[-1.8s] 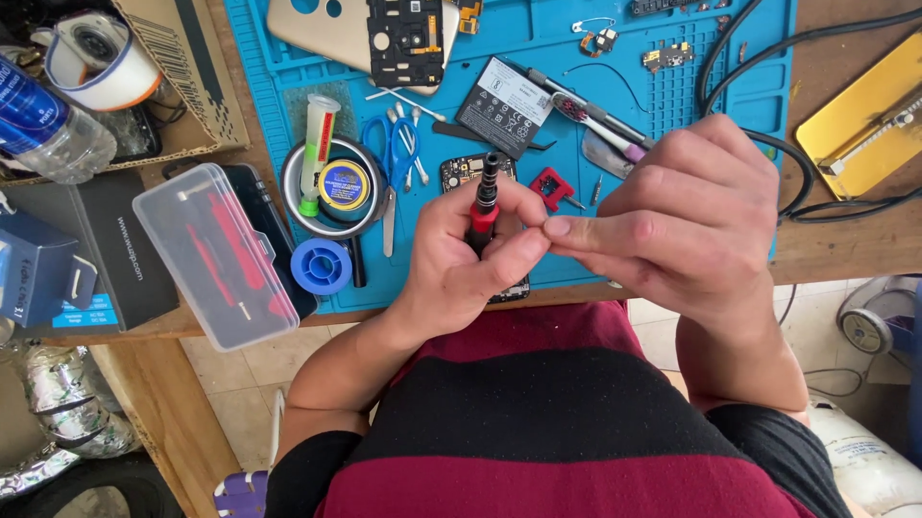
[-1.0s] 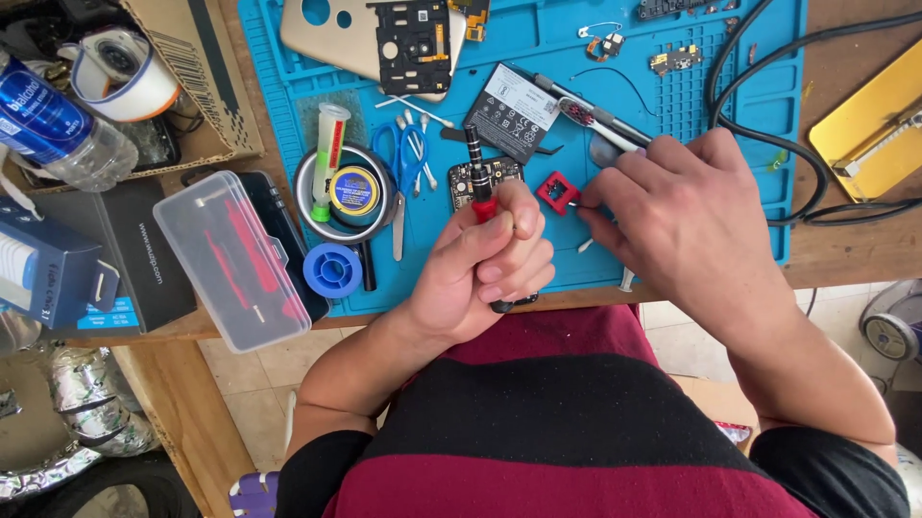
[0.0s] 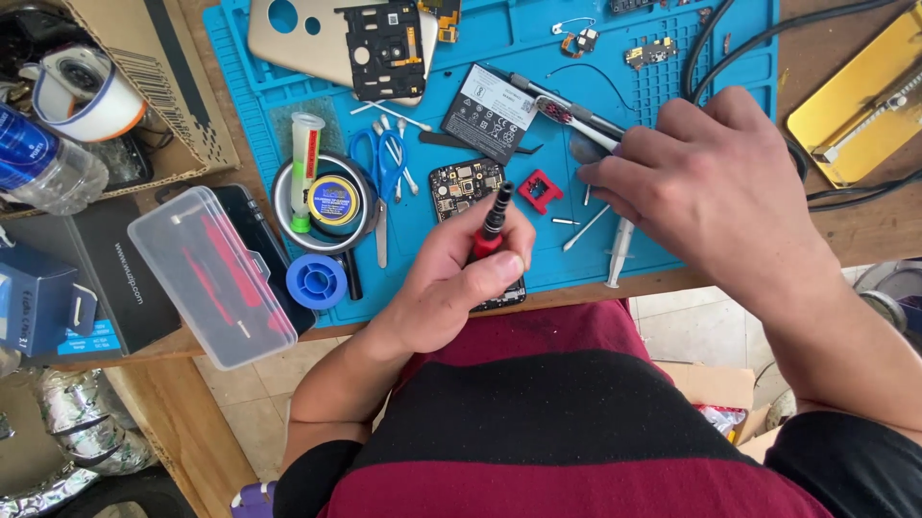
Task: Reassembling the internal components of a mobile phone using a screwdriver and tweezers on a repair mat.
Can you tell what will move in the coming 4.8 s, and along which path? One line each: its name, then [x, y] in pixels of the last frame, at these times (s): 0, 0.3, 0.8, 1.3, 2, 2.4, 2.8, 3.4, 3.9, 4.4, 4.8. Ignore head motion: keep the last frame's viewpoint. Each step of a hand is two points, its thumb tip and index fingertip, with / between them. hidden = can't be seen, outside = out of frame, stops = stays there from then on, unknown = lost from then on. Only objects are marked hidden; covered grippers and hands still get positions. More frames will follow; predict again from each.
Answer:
red and black screwdriver: [486, 245] [503, 277] [499, 309] [498, 307] [503, 298] [576, 260] [612, 302] [578, 282] [579, 276] stops
fine-tipped screwdriver bit: [588, 194] [585, 226] [580, 280] [573, 282] [576, 263] [752, 198] [658, 190] [455, 265] stops
left hand: [520, 259]/[517, 266] [538, 292]/[530, 302] [534, 323]/[531, 330] [529, 318]/[521, 327] [533, 312]/[537, 315] [532, 302]/[526, 302] [452, 252]/[462, 254] [413, 248]/[432, 243] [407, 254]/[423, 248] [413, 260]/[420, 248] [415, 264]/[421, 254]
right hand: [594, 175]/[604, 173] [590, 186]/[618, 198] [611, 283]/[616, 282] [614, 282]/[598, 276] [557, 318]/[530, 266] [605, 278]/[599, 236] [633, 311]/[605, 273] [575, 307]/[584, 259] [579, 297]/[596, 264] [583, 292]/[607, 259] [588, 297]/[601, 245]

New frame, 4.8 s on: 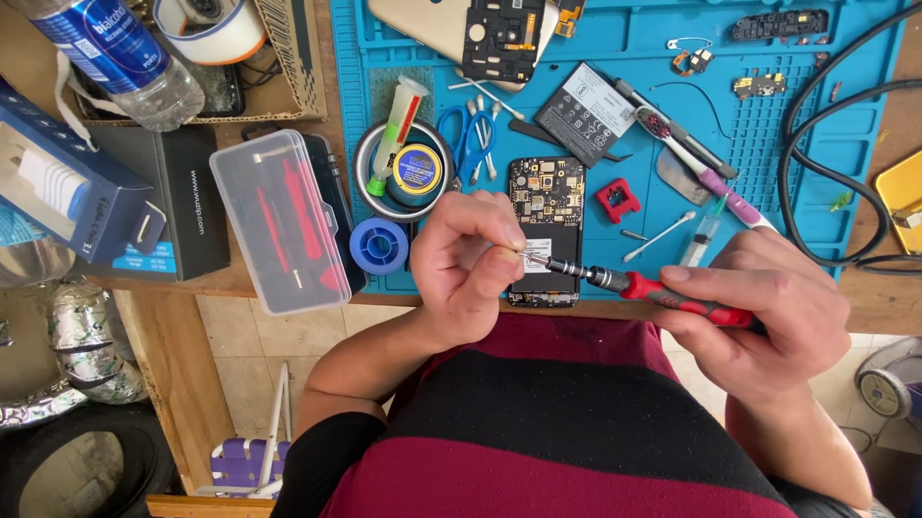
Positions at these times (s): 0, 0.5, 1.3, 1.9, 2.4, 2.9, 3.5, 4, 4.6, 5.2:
red and black screwdriver: [655, 292] [650, 290] [706, 275] [683, 296] [680, 297] [708, 292] [791, 275] [816, 255] [807, 250] [809, 246]
phone battery: [585, 114] [585, 114] [585, 114] [585, 114] [585, 114] [585, 114] [585, 114] [585, 114] [600, 109] [607, 111]
metal craft knife: [668, 125] [668, 125] [668, 125] [668, 125] [668, 125] [668, 125] [668, 125] [668, 125] [676, 106] [681, 106]
fine-tipped screwdriver bit: [533, 256] [528, 258] [589, 226] [565, 261] [559, 266] [583, 256] [682, 222] [697, 197] [716, 165] [724, 160]
left hand: [509, 251]/[509, 243] [500, 257]/[510, 243] [477, 237]/[464, 188] [539, 245]/[537, 222] [545, 276]/[545, 248] [560, 245]/[567, 197] [667, 214]/[663, 215] [551, 132]/[562, 121] [554, 136]/[571, 108] [532, 116]/[557, 127]
right hand: [657, 317]/[679, 268] [640, 312]/[677, 272] [704, 300]/[736, 256] [704, 325]/[736, 288] [700, 325]/[730, 289] [732, 315]/[760, 281] [793, 295]/[826, 275] [831, 278]/[860, 262] [817, 273]/[844, 257] [821, 268]/[851, 253]

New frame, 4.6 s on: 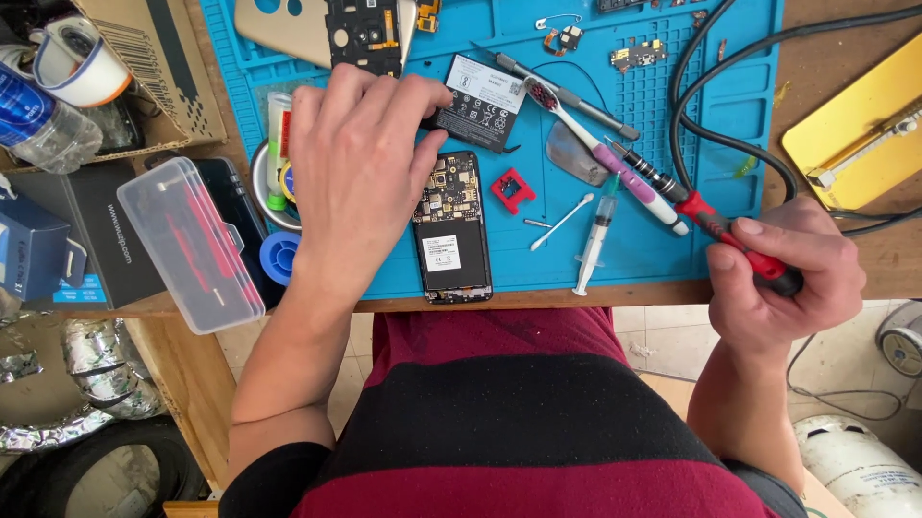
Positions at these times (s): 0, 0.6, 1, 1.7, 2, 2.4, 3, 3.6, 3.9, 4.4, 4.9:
red and black screwdriver: [712, 224] [715, 221] [721, 213] [721, 206] [726, 210] [709, 204] [719, 202] [718, 203] [720, 211] stops
black curved tweezers: [447, 134] [447, 139] [433, 133] [433, 133] [435, 132] [440, 134] [420, 134] [479, 172] [498, 196] [524, 227] [531, 225]
fine-tipped screwdriver bit: [615, 145] [624, 139] [642, 140] [638, 131] [639, 130] [624, 129] [636, 127] [632, 124] [625, 127] stops
left hand: [440, 135]/[435, 107] [409, 118]/[425, 128] [412, 137]/[416, 114] [415, 139]/[415, 119] [410, 133]/[416, 115] [419, 135]/[415, 131] [377, 128]/[384, 130] [485, 169]/[477, 170] [524, 172]/[534, 198] [538, 197]/[537, 211] [544, 190]/[538, 212]
right hand: [719, 248]/[751, 229] [725, 243]/[759, 224] [730, 240]/[768, 222] [735, 240]/[770, 220] [736, 239]/[771, 219] [720, 233]/[757, 217] stops

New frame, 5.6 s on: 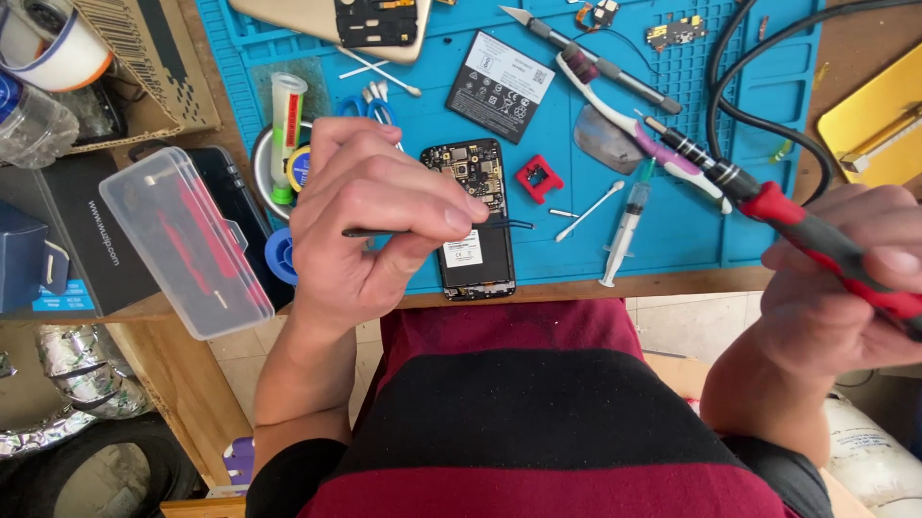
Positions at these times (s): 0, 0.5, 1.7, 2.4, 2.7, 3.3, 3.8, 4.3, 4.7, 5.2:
red and black screwdriver: [800, 227] [738, 353] [707, 333] [694, 325] [694, 322] [704, 320] [719, 308] [697, 302] [686, 301] [672, 299]
black curved tweezers: [439, 227] [361, 271] [388, 266] [389, 258] [391, 258] [380, 252] [390, 252] [403, 263] [397, 269] [376, 257]
fine-tipped screwdriver bit: [650, 122] [562, 290] [540, 273] [534, 265] [536, 264] [541, 262] [547, 281] [524, 280] [516, 281] [501, 278]
left hand: [439, 232]/[452, 224] [366, 253]/[382, 266] [405, 226]/[428, 249] [392, 221]/[431, 243] [393, 221]/[432, 244] [374, 225]/[418, 244] [412, 270]/[428, 239] [473, 277]/[459, 252] [462, 279]/[456, 257] [446, 284]/[435, 256]
right hand: [849, 311]/[865, 259] [732, 380]/[751, 364] [709, 366]/[707, 337] [696, 347]/[699, 334] [699, 349]/[703, 328] [710, 349]/[714, 334] [791, 343]/[745, 320] [795, 367]/[739, 310] [794, 370]/[753, 307] [797, 372]/[750, 280]

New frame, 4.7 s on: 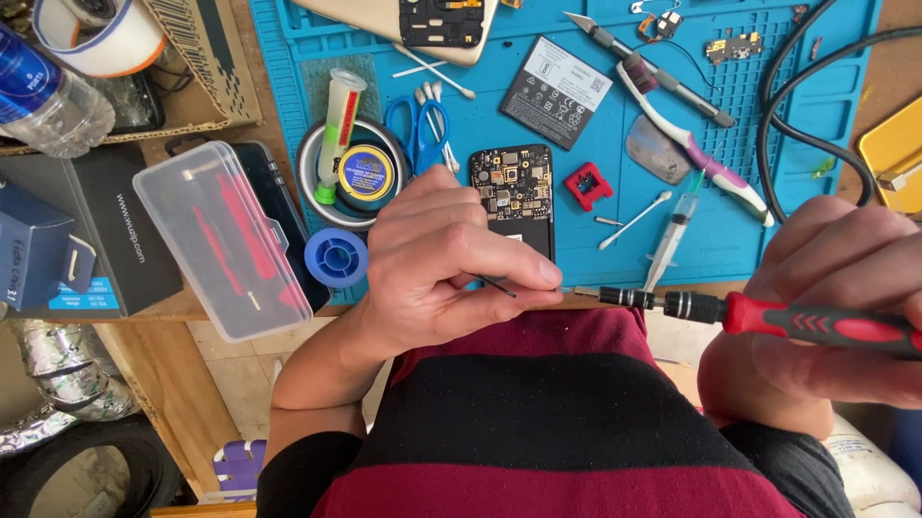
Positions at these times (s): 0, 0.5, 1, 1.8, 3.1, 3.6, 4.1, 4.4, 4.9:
red and black screwdriver: [778, 318] [769, 316] [763, 333] [759, 342] [760, 345] [762, 336] [783, 308] [783, 231] [758, 175]
black curved tweezers: [484, 279] [465, 266] [449, 276] [442, 278] [450, 286] [456, 295] [418, 266] [391, 263] [472, 334]
fine-tipped screwdriver bit: [583, 292] [572, 289] [555, 290] [553, 298] [559, 300] [566, 302] [589, 271] [607, 186] [596, 161]
left hand: [556, 292]/[550, 268] [540, 296]/[530, 266] [530, 314]/[521, 281] [528, 316]/[517, 286] [534, 314]/[521, 288] [548, 307]/[534, 288] [502, 279]/[475, 255] [463, 269]/[445, 254] [497, 321]/[448, 314]
right hand: outside/[846, 325] [921, 396]/[862, 300] outside/[897, 329] outside/[888, 341] [921, 453]/[872, 334] [871, 398]/[877, 316] outside/[824, 286] [899, 309]/[808, 232] [833, 202]/[803, 151]

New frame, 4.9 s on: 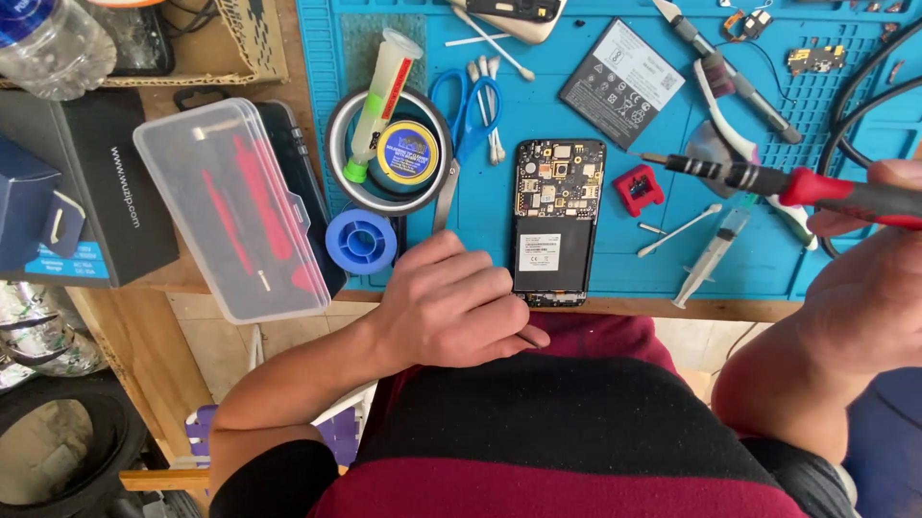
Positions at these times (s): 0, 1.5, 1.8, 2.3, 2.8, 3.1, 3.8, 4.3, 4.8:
red and black screwdriver: [836, 194] [817, 225] [778, 212] [710, 191] [690, 182] [660, 171] [656, 170] [654, 175] [658, 180]
black curved tweezers: [524, 340] [531, 315] [540, 331] [548, 321] [543, 309] stops
fine-tipped screwdriver bit: [653, 158] [657, 215] [629, 209] [569, 193] [565, 188] [549, 174] [549, 172] [551, 175] [556, 180]
left hand: [556, 330]/[495, 315] [545, 301]/[507, 293] [561, 323]/[510, 308] [567, 304]/[512, 302] [546, 296]/[500, 300] [547, 295]/[503, 299] [551, 297]/[505, 297] stops
right hand: outside/[887, 173] [893, 233]/[848, 194] [871, 227]/[805, 181] [814, 212]/[795, 143] [767, 188]/[757, 138] [715, 186]/[753, 124] [707, 192]/[746, 126] [702, 205]/[736, 123] [703, 237]/[727, 128]

